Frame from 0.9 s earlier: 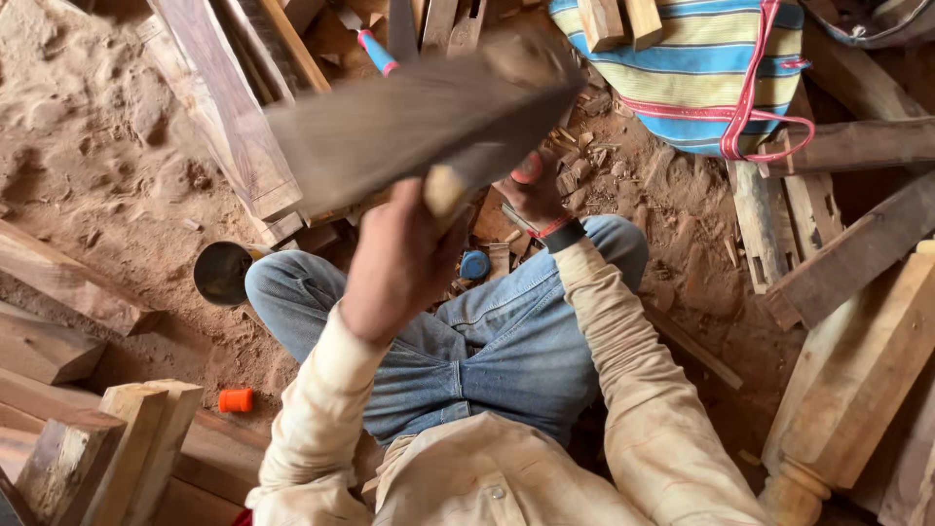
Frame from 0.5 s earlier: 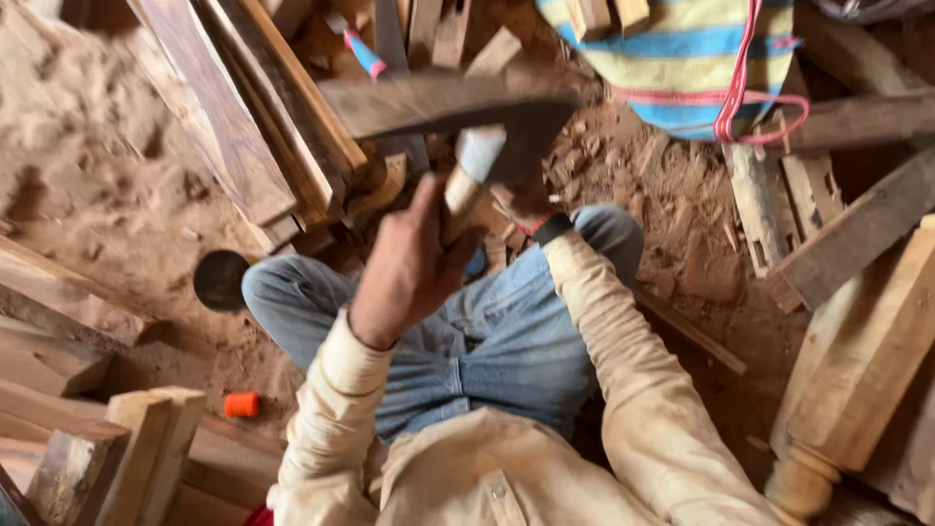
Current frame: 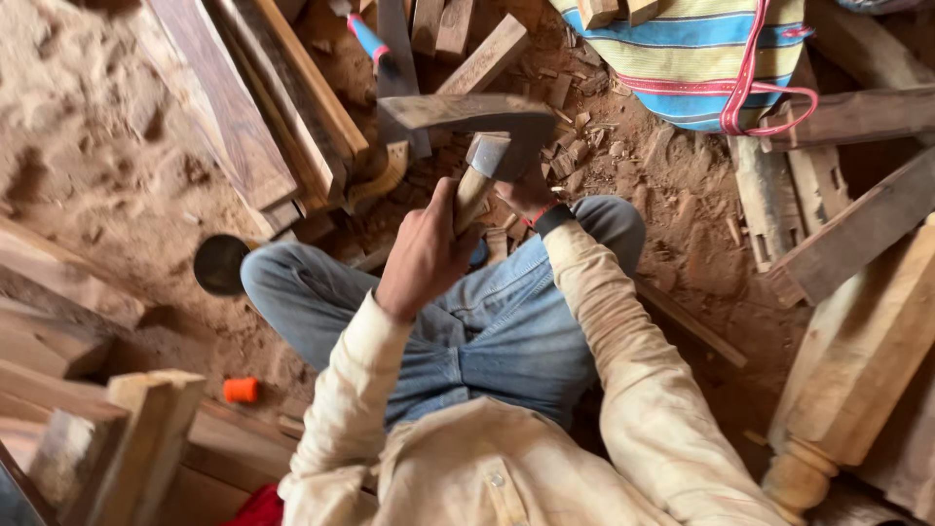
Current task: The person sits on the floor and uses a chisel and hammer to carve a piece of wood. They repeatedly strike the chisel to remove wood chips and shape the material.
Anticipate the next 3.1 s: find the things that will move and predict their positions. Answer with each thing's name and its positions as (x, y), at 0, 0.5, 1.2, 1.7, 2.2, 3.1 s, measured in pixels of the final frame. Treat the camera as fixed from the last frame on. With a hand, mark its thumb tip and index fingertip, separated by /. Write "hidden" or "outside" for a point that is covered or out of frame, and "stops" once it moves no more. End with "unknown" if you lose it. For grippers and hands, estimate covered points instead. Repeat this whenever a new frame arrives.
adze-style hammer with wooden handle: (485, 146) (472, 159) (437, 232) (412, 287) (413, 290) (412, 205)
chisel with orange-red handle: (519, 166) (517, 171) (499, 153) (573, 115) (571, 113) (536, 146)
left hand: (477, 225)/(453, 179) (473, 224)/(452, 193) (445, 292)/(424, 269) (422, 338)/(401, 326) (424, 338)/(403, 323) (437, 284)/(413, 251)
right hand: (492, 175)/(486, 157) (500, 178)/(509, 173) (470, 159)/(488, 167) (532, 105)/(545, 116) (531, 107)/(543, 117) (505, 144)/(518, 149)

